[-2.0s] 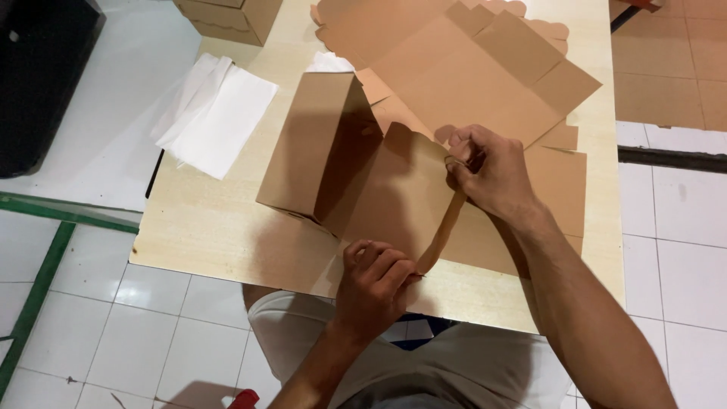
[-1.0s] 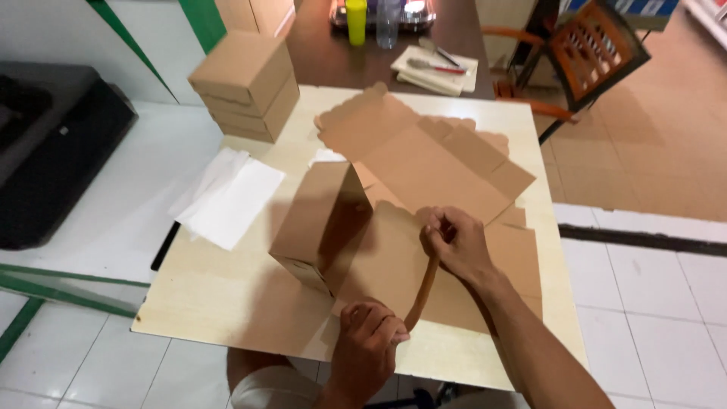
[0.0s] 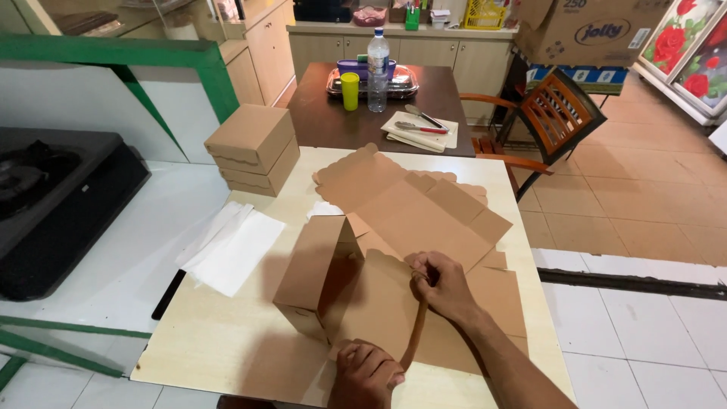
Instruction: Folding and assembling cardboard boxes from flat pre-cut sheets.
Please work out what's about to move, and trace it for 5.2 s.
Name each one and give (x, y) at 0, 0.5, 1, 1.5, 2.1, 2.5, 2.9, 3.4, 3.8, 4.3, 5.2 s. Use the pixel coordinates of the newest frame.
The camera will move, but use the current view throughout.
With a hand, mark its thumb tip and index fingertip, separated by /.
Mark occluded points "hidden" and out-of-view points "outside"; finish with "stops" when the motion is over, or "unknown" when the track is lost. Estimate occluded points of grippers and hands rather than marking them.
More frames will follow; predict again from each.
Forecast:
left hand: (388, 363)/(392, 376) (395, 369)/(390, 376) (400, 366)/(391, 373) (396, 361)/(388, 373) (403, 361)/(396, 373) (398, 369)/(395, 377) (405, 365)/(398, 373) (405, 366)/(403, 372) (403, 367)/(402, 373) (403, 367)/(401, 374) (370, 356)/(361, 358)
right hand: (420, 275)/(416, 273) (421, 274)/(416, 274) (419, 271)/(418, 276) (418, 271)/(413, 272) (415, 273)/(418, 275) (422, 276)/(429, 269) (420, 275)/(419, 271) (436, 280)/(412, 259) (436, 279)/(413, 261) (436, 280)/(412, 258) (442, 245)/(432, 250)

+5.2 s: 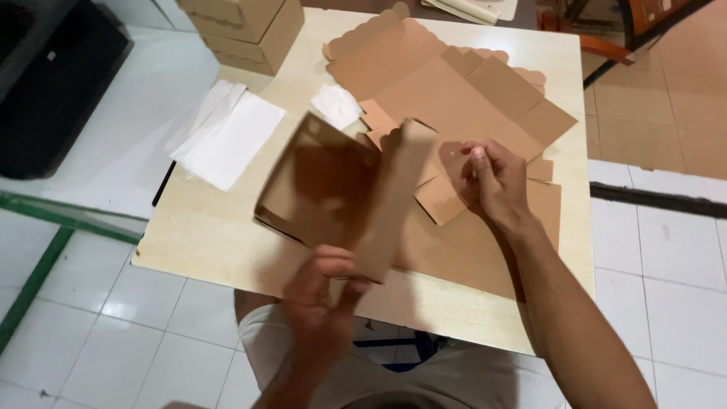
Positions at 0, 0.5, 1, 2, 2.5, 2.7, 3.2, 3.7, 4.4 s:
brown cardboard box with scalloped lid: (343, 195) (325, 218) (316, 224) (348, 233) (331, 233) (335, 231) (334, 227) (326, 228) (299, 209)
left hand: (366, 278)/(357, 277) (250, 246)/(263, 234) (273, 258)/(233, 234) (337, 234)/(315, 204) (386, 286)/(349, 237) (389, 290)/(356, 237) (375, 284)/(364, 236) (367, 288)/(351, 240) (269, 260)/(278, 249)
right hand: (476, 148)/(461, 155) (400, 205)/(396, 163) (391, 215)/(389, 186) (394, 244)/(393, 185) (400, 247)/(389, 204) (397, 234)/(399, 208) (404, 250)/(387, 192) (391, 257)/(375, 230) (377, 247)/(375, 208)

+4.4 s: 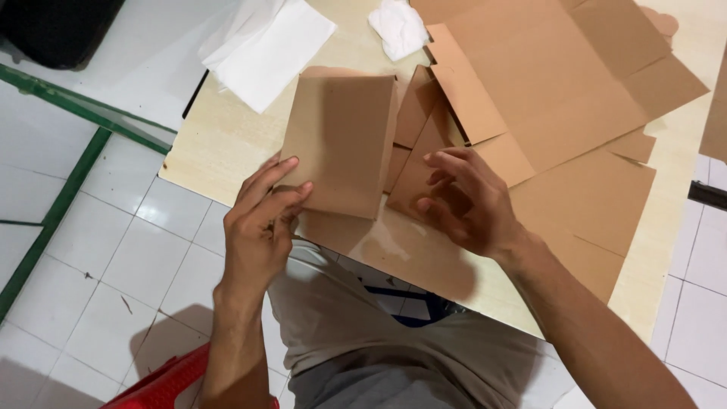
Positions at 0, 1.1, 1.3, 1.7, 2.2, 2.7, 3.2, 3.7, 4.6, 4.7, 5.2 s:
brown cardboard box with scalloped lid: (340, 145) (308, 170) (309, 174) (305, 170) (307, 171) (308, 172) (310, 174) (308, 177) (306, 185) stops
left hand: (299, 198)/(310, 188) (235, 204)/(261, 166) (347, 252)/(300, 142) (368, 195)/(344, 105) (378, 206)/(361, 122) (373, 208)/(365, 123) (375, 213)/(367, 125) (384, 206)/(369, 126) (384, 216)/(358, 125) (383, 215)/(360, 124) (386, 223)/(357, 122)
right hand: (420, 204)/(426, 158) (370, 171)/(374, 145) (366, 187)/(377, 169) (380, 191)/(377, 167) (378, 202)/(402, 190) (360, 207)/(398, 187) (370, 213)/(401, 179) (370, 219)/(367, 200) (371, 237)/(354, 141) (367, 243)/(347, 148) (382, 206)/(365, 126)

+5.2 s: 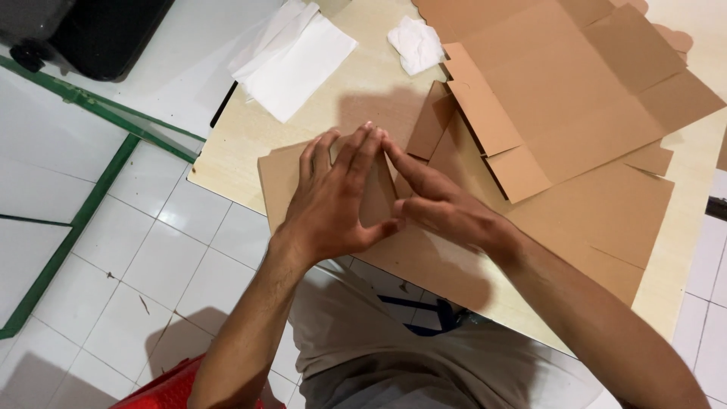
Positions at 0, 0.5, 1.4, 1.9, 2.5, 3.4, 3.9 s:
brown cardboard box with scalloped lid: (328, 189) (330, 186) (305, 195) (325, 197) (325, 199) (333, 200) (332, 199)
left hand: (402, 227)/(377, 130) (388, 232)/(371, 135) (272, 213)/(222, 174) (265, 202)/(249, 162) (256, 206)/(247, 166) (265, 220)/(263, 198) (264, 217)/(258, 187)
right hand: (399, 209)/(385, 134) (372, 232)/(384, 164) (360, 188)/(362, 157) (366, 188)/(372, 130) (364, 188)/(366, 139) (404, 166)/(404, 138) (397, 179)/(386, 153)

